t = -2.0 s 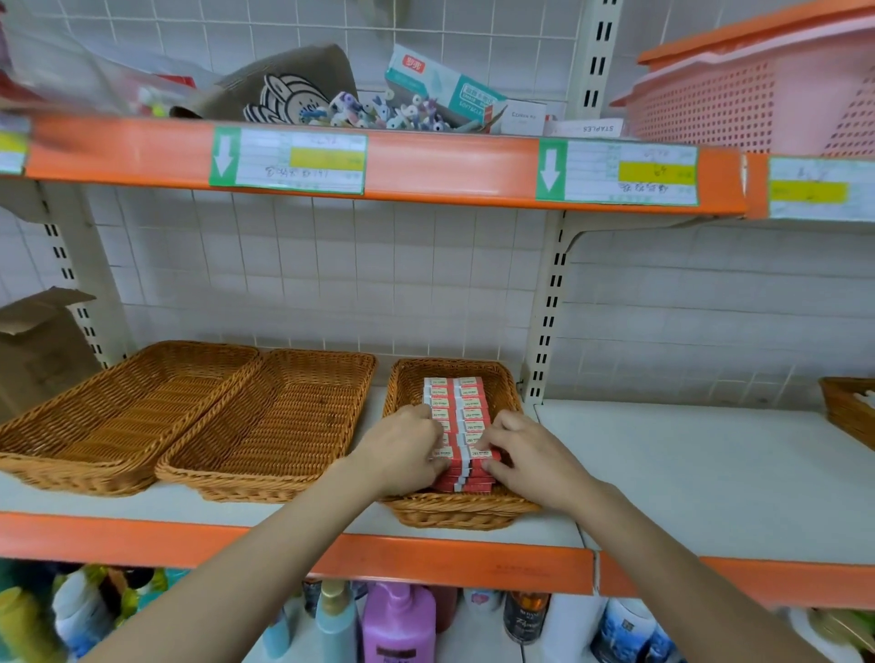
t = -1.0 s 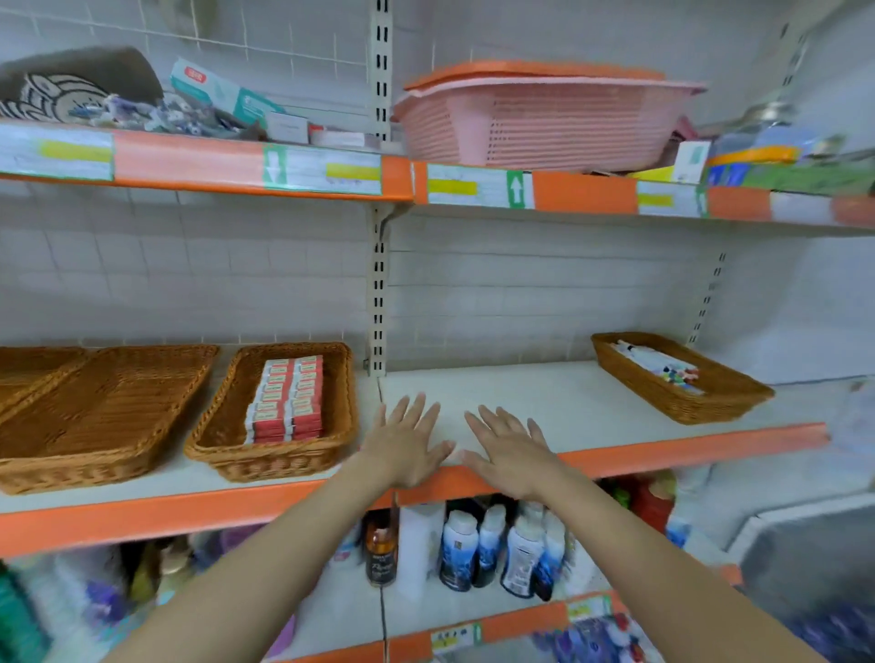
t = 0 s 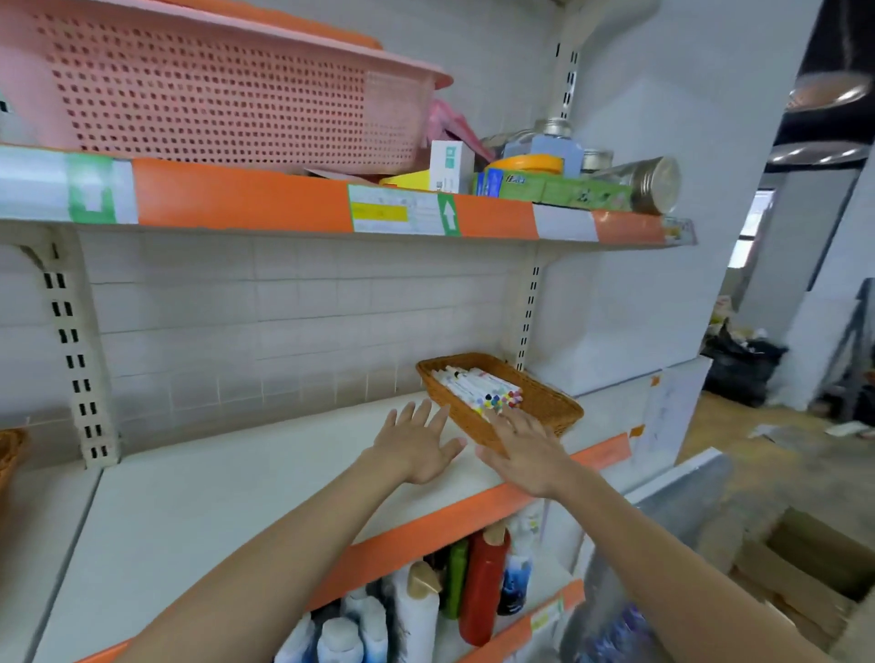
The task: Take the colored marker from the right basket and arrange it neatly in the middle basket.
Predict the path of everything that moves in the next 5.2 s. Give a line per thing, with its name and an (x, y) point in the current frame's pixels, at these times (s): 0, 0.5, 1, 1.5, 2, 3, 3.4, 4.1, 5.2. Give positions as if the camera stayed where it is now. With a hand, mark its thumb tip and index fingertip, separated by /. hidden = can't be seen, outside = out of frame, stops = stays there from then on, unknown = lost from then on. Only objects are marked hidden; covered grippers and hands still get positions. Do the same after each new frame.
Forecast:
white marker with black band: hidden hidden hidden hidden (470, 359) (182, 495) outside outside outside
white marker with mint band: hidden hidden hidden hidden (482, 361) (245, 492) outside outside outside
left hand: (463, 437)/(445, 400) (486, 402)/(464, 376) (489, 374)/(458, 364) (477, 382)/(455, 379) (462, 367)/(447, 358) (158, 516)/(140, 534) outside outside outside
right hand: (475, 444)/(486, 404) (495, 403)/(500, 378) (495, 378)/(491, 358) (486, 381)/(498, 388) (487, 374)/(488, 368) (259, 525)/(250, 488) outside outside outside

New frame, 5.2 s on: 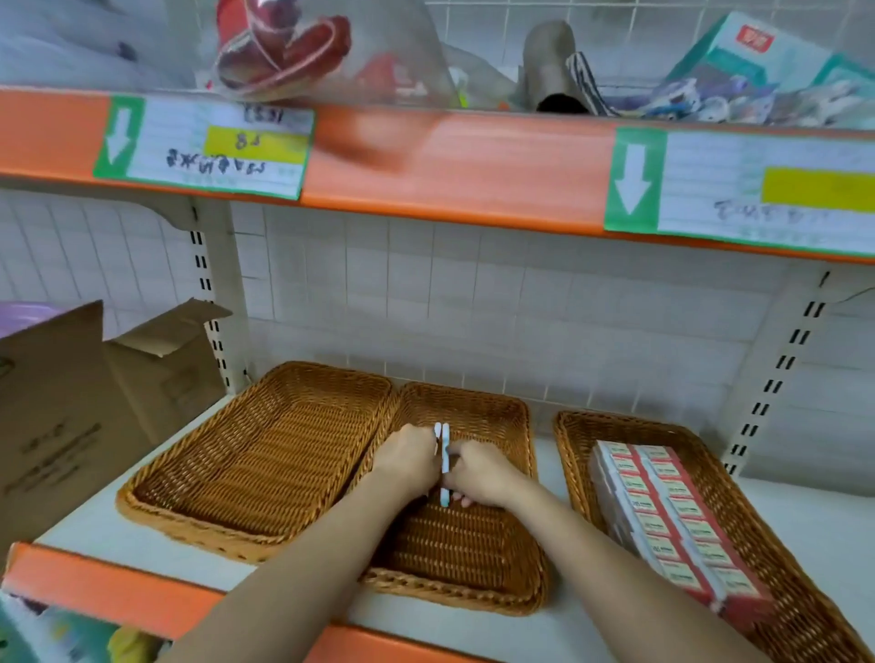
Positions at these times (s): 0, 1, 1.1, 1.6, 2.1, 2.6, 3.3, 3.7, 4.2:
white marker with black band: (437, 448) (435, 470) stops
left hand: (433, 446)/(428, 449) (711, 596)/(668, 518) (782, 636)/(725, 543) outside outside outside outside outside outside
right hand: (448, 473)/(441, 462) (721, 647)/(693, 545) outside/(755, 579) outside outside outside outside outside outside

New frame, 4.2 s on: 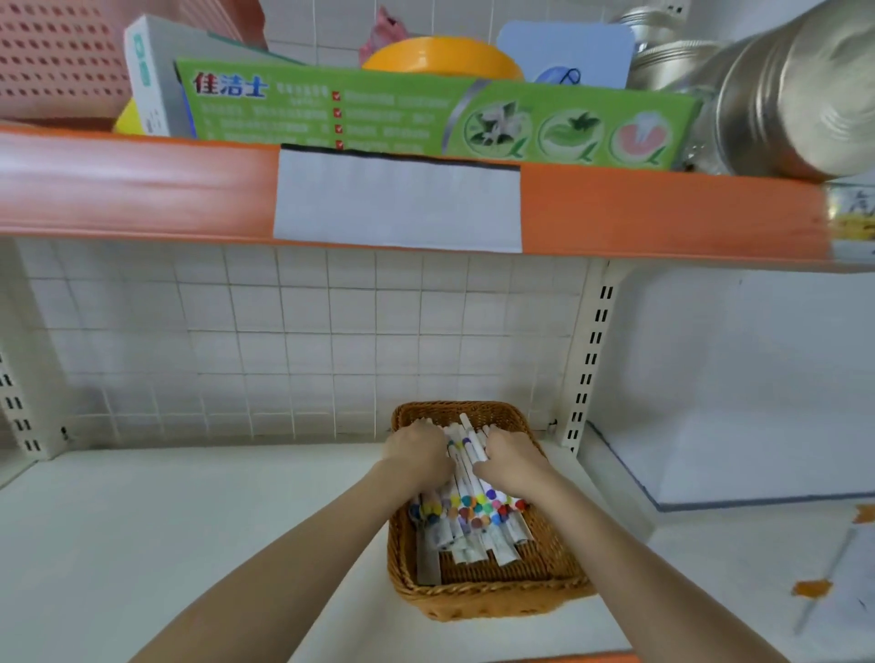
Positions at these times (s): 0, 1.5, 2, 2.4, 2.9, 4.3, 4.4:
white marker with lilac band: (450, 435) outside outside outside outside outside outside
white marker with pale blue band: (473, 436) outside outside outside outside outside outside
left hand: (446, 454)/(431, 449) outside outside outside outside outside outside
right hand: (478, 463)/(494, 461) outside outside outside outside outside outside

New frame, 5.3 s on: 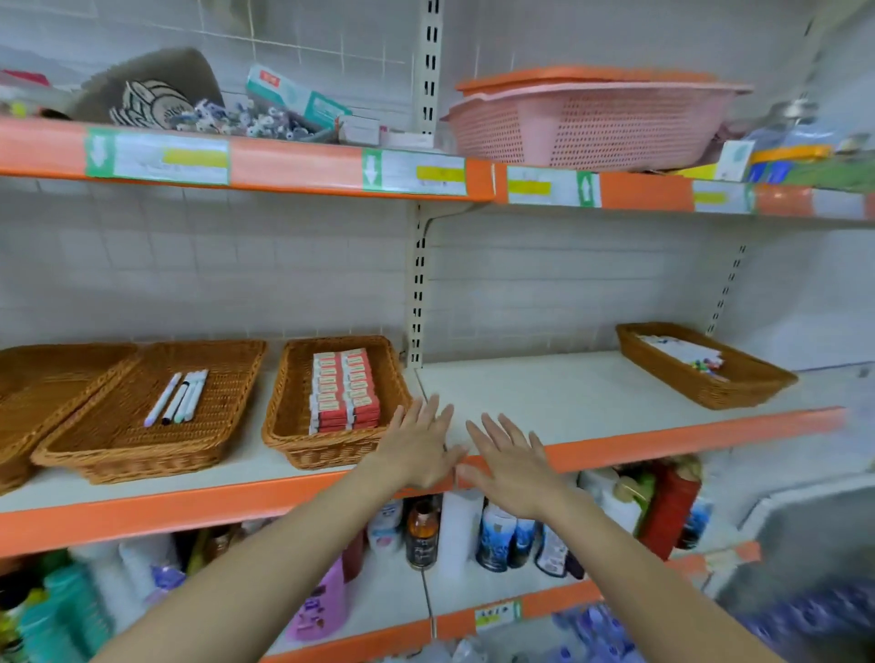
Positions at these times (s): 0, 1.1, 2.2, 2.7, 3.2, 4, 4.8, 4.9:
white marker with pale green band: hidden hidden hidden (675, 327) (643, 333) (497, 383) (293, 359) (259, 362)
white marker with pale pink band: hidden hidden hidden (694, 327) (653, 335) (525, 385) (327, 359) (297, 362)
left hand: (466, 441)/(449, 398) (706, 374)/(672, 349) (676, 344)/(650, 339) (671, 331)/(657, 331) (638, 340)/(628, 346) (487, 397)/(480, 407) (283, 365)/(275, 381) (249, 366)/(234, 374)
right hand: (458, 462)/(469, 416) (713, 384)/(716, 355) (689, 352)/(691, 351) (693, 331)/(714, 342) (663, 342)/(651, 342) (540, 395)/(530, 389) (336, 371)/(328, 364) (304, 372)/(298, 365)

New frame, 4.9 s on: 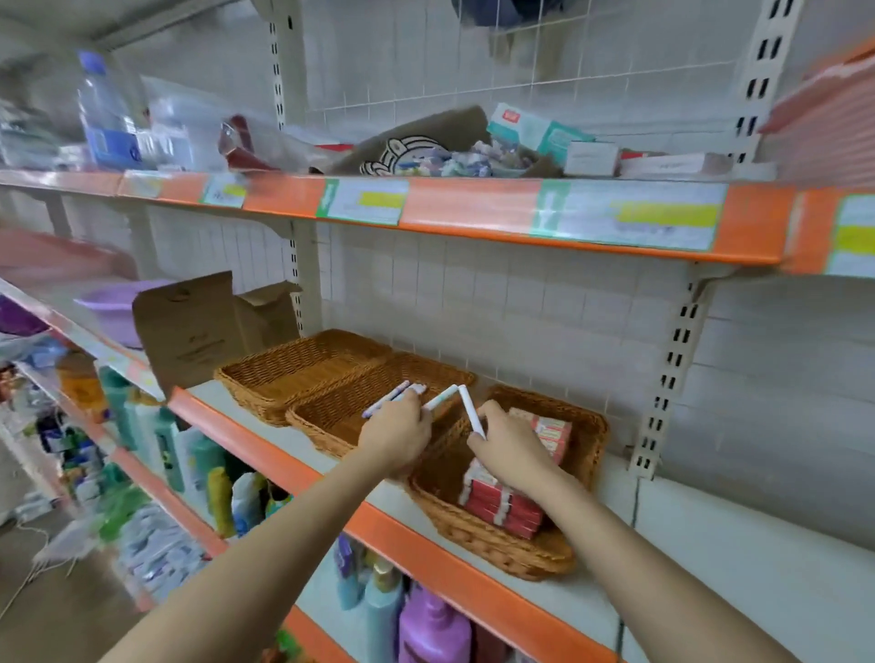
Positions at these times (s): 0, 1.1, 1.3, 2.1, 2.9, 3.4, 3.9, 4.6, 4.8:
white marker with pale green band: (439, 399) (393, 379) (396, 381) (386, 400) stops
white marker with pale pink band: (472, 413) (417, 414) (420, 414) (412, 406) stops
left hand: (426, 401)/(417, 403) (383, 382)/(382, 378) (376, 391)/(388, 379) (426, 417)/(436, 391) (627, 638)/(628, 542) outside outside outside outside
right hand: (472, 427)/(473, 417) (421, 405)/(421, 406) (413, 409)/(419, 406) (389, 436)/(434, 407) outside/(660, 611) outside outside outside outside

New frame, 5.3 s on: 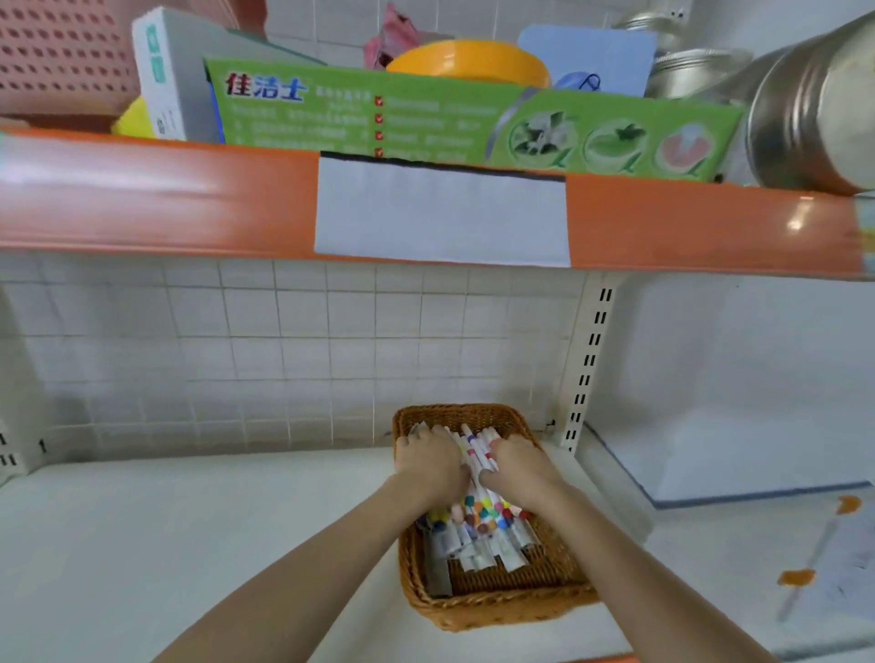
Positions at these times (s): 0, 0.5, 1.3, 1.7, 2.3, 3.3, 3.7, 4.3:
white marker with peach band: hidden (445, 419) (3, 562) outside outside outside outside outside
white marker with purple band: hidden (465, 437) (73, 599) outside outside outside outside outside
left hand: (464, 460)/(430, 429) (449, 422)/(436, 423) outside outside outside outside outside outside
right hand: (483, 470)/(499, 475) (461, 463)/(475, 459) (61, 618)/(87, 605) outside outside outside outside outside

